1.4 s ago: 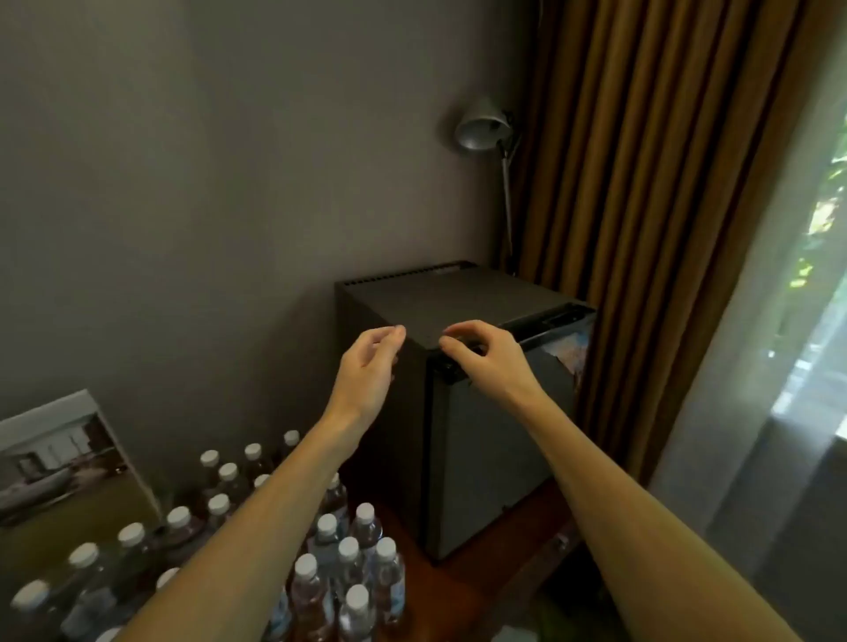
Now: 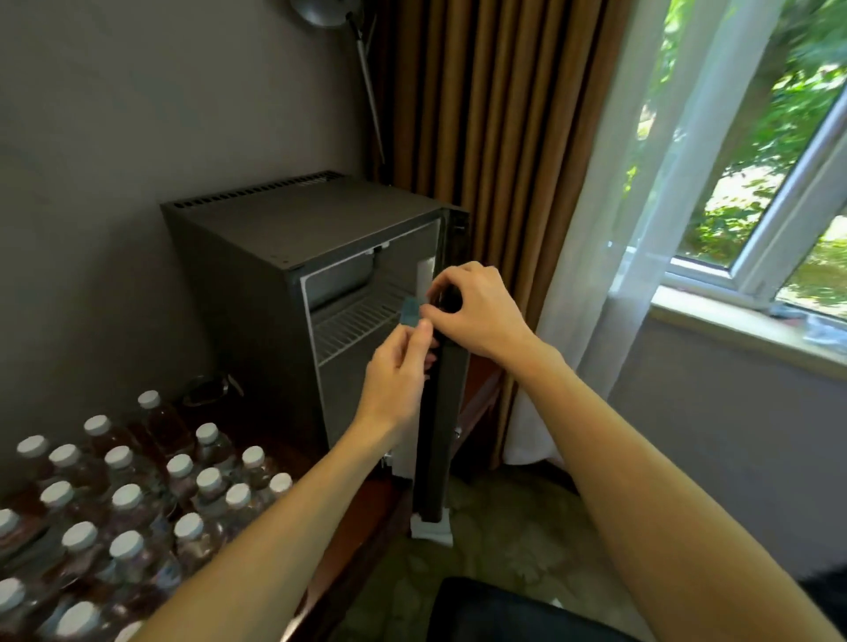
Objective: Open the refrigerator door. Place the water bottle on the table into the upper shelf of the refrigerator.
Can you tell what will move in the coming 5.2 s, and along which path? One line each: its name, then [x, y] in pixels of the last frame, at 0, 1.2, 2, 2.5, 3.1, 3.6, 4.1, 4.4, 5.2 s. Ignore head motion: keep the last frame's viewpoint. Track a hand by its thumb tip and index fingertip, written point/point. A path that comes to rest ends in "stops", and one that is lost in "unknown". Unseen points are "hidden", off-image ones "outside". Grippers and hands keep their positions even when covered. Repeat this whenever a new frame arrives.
mini fridge door: [441, 390] [461, 295] stops
clear water bottle with white and blue label: [290, 516] [290, 516] [290, 516] [290, 516] [290, 516] [297, 515] [339, 483] [369, 427] [347, 316]
left hand: [423, 322]/[438, 349] [355, 311]/[378, 326] outside/[46, 513] [157, 450]/[176, 459] [217, 453]/[223, 451] [266, 486]/[264, 484] [340, 455]/[312, 447] [385, 399]/[364, 393] [359, 299]/[328, 283]
right hand: [415, 307]/[427, 297] [425, 334]/[430, 299] [111, 496]/[110, 447] [223, 463]/[217, 438] [222, 471]/[236, 473] [291, 529]/[269, 491] [331, 493]/[322, 460] [362, 434]/[351, 393] [335, 337]/[338, 313]

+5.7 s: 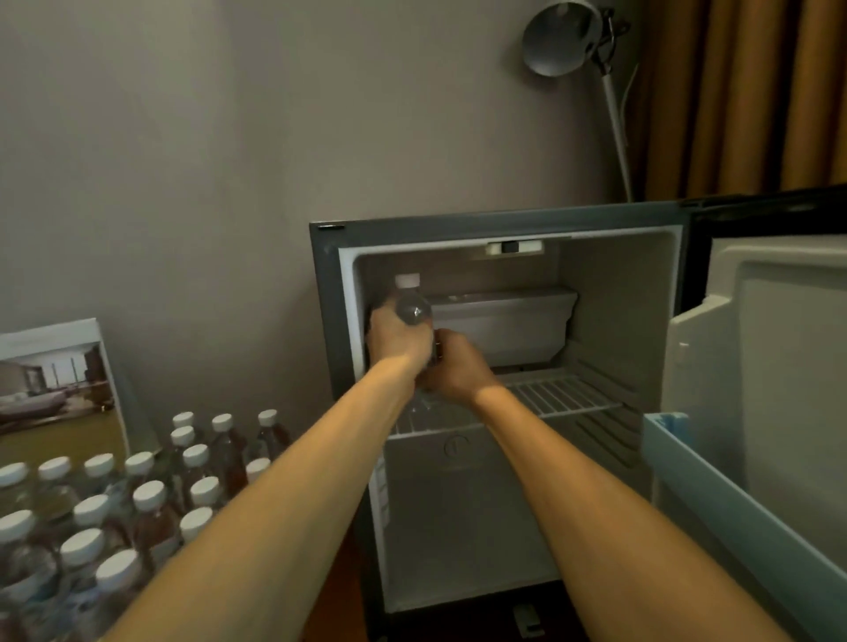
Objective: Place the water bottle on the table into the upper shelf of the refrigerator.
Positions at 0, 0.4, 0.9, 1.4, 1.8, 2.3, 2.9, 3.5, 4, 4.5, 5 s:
clear water bottle with white and blue label: [412, 331] [396, 331] [395, 332] [397, 340] stops
clear water bottle with white and blue label: outside outside outside outside outside outside [402, 487] [461, 335] [447, 332] stops
left hand: [423, 320]/[421, 308] [393, 311]/[384, 327] [412, 326]/[397, 333] [336, 474]/[351, 474] outside outside [404, 542]/[383, 489] [476, 367]/[442, 334] [452, 369]/[436, 335] [437, 391]/[425, 356] [333, 500]/[347, 492]
right hand: [408, 379]/[417, 354] [405, 355]/[406, 346] [403, 370]/[408, 362] [395, 467]/[392, 443] outside/[205, 632] outside [384, 499]/[407, 458] [459, 338]/[475, 317] [446, 348]/[457, 325] [444, 370]/[458, 344] [378, 467]/[373, 460]

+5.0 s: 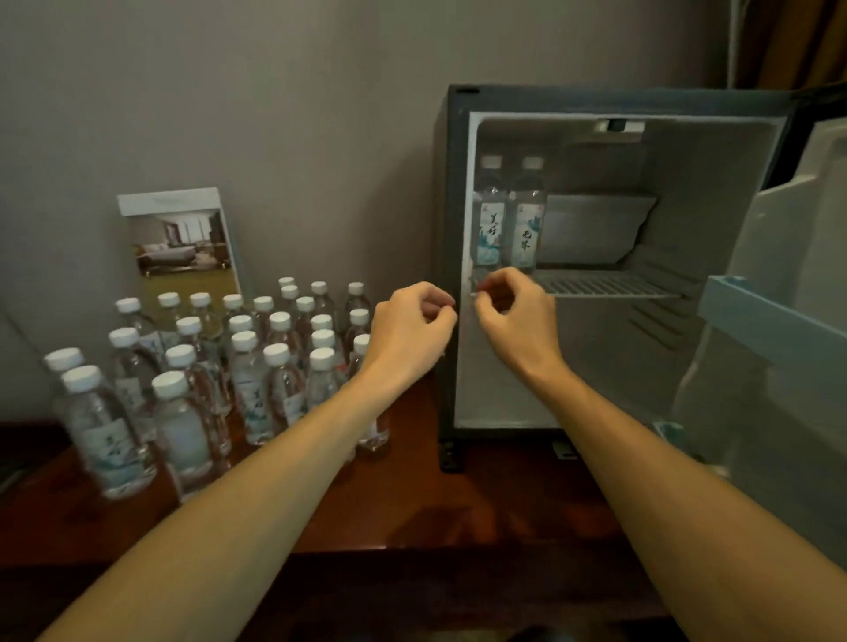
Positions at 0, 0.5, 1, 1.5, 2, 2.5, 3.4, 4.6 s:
clear water bottle with white and blue label: [369, 397] [370, 390] [379, 392] [450, 338] [569, 263] [598, 221] [566, 214] [566, 210]
clear water bottle with white and blue label: [324, 387] [324, 387] [324, 387] [324, 387] [324, 387] [324, 387] [324, 387] [326, 408]
left hand: [449, 309]/[459, 305] [337, 388]/[336, 380] [350, 409]/[350, 396] [456, 368]/[437, 345] [584, 293]/[548, 270] [600, 251]/[575, 230] [557, 255]/[556, 239] [318, 389]/[305, 357]
right hand: [480, 295]/[476, 290] [359, 398]/[377, 351] [362, 394]/[384, 356] [445, 338]/[463, 293] [572, 252]/[583, 245] [583, 225]/[604, 212] [563, 238]/[592, 222] [333, 413]/[353, 374]

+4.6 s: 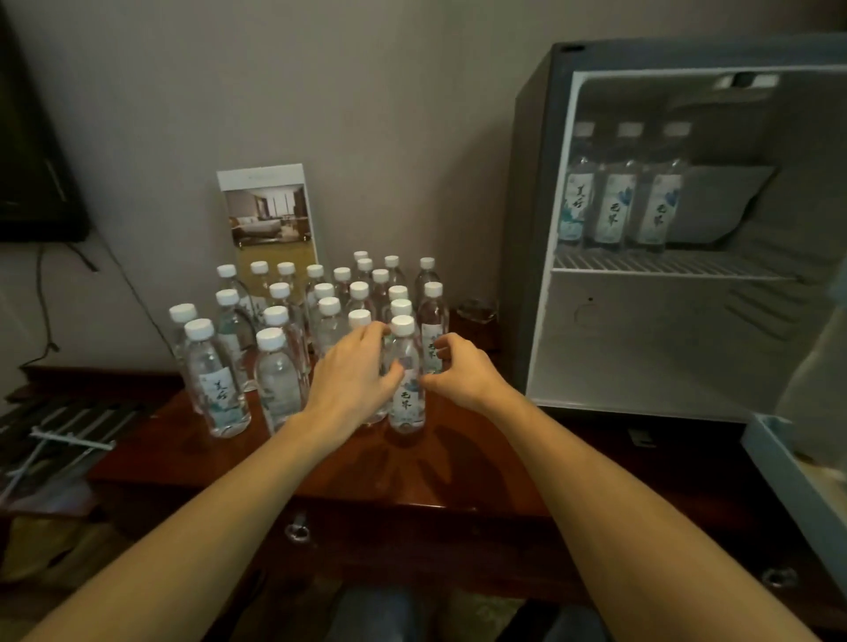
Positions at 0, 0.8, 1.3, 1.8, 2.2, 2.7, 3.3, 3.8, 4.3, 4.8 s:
clear water bottle with white and blue label: [404, 375] [450, 355] [619, 278] [708, 213] [717, 205] [708, 188] stops
clear water bottle with white and blue label: [360, 326] [360, 326] [360, 326] [360, 326] [360, 326] [360, 326] [360, 326] [360, 326] [360, 326] [368, 364]
left hand: [399, 355]/[387, 324] [443, 349]/[436, 304] [644, 298]/[610, 208] [712, 225]/[704, 148] [713, 217]/[711, 148] [695, 208]/[708, 141] [685, 259]/[681, 230] [477, 331]/[467, 318] [366, 371]/[338, 342] [376, 371]/[348, 357]
right hand: [411, 379]/[429, 344] [441, 358]/[454, 327] [617, 268]/[631, 234] [707, 201]/[726, 185] [714, 200]/[731, 178] [708, 195]/[741, 170] [700, 243]/[714, 230] [493, 322]/[498, 312] [369, 383]/[385, 351] [371, 385]/[382, 366]

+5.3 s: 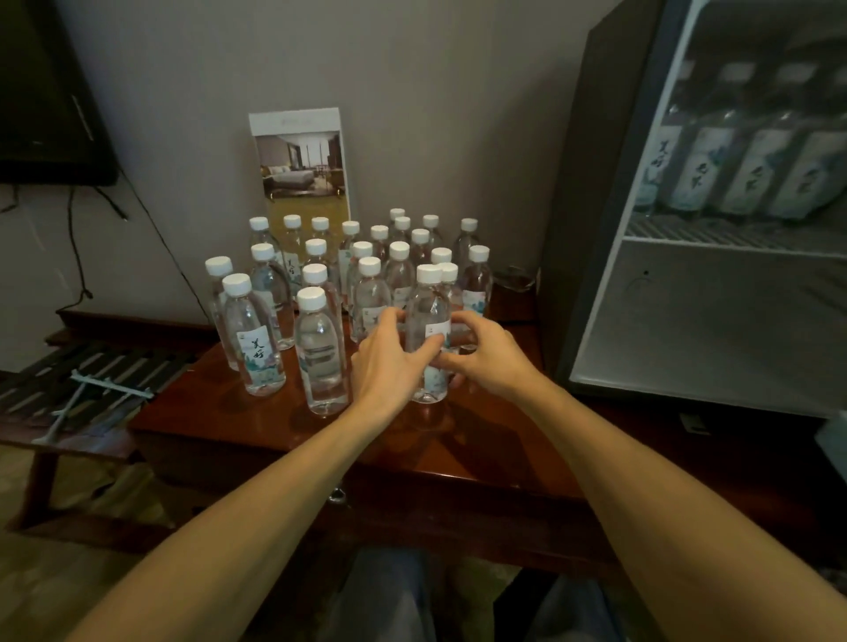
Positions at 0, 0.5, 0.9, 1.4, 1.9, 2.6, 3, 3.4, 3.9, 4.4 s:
clear water bottle with white and blue label: [427, 335] [605, 256] [777, 194] outside outside outside stops
left hand: [444, 331]/[413, 314] [626, 248]/[594, 234] [821, 178]/[759, 164] outside outside outside [757, 188]/[753, 190] [523, 237]/[521, 233] [338, 315]/[338, 293] [287, 351]/[288, 338]
right hand: [428, 354]/[439, 316] [607, 266]/[626, 225] [786, 199]/[822, 171] outside outside [846, 185]/outside [804, 243]/[811, 204] [574, 263]/[563, 251] [366, 348]/[375, 328] [294, 378]/[328, 348]

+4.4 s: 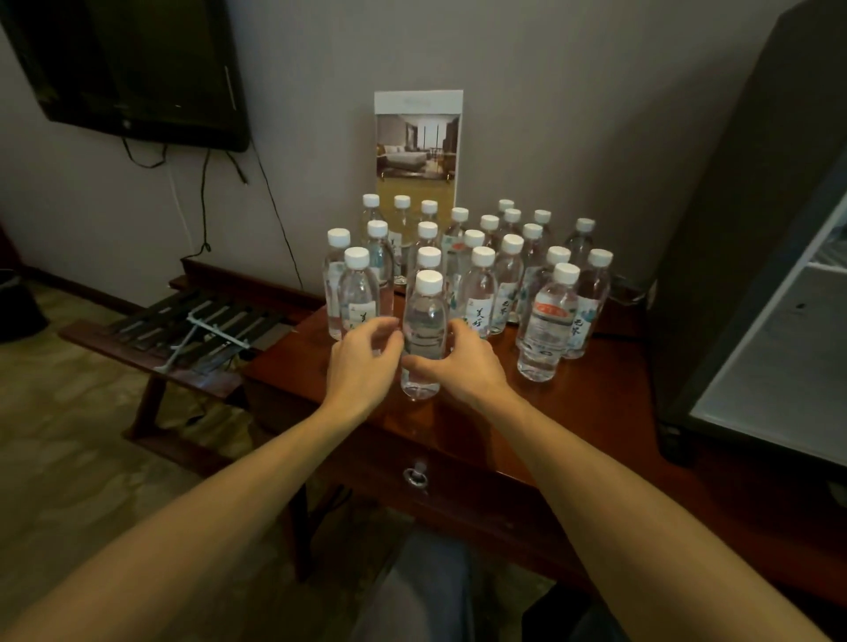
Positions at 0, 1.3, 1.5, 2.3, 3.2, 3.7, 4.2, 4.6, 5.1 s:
clear water bottle with white and blue label: [425, 338] outside outside outside outside stops
clear water bottle with red and white label: [548, 324] [548, 324] [548, 324] [548, 324] [548, 324] [548, 324] [551, 323] [551, 323] [646, 338]
left hand: [397, 330]/[397, 317] outside outside outside outside [608, 335]/[603, 318] [544, 354]/[522, 323] [548, 359]/[533, 330] [650, 366]/[639, 326]
right hand: [400, 358]/[432, 333] outside outside outside outside [616, 328]/[621, 308] [548, 344]/[567, 318] [526, 330]/[554, 318] [633, 346]/[643, 324]

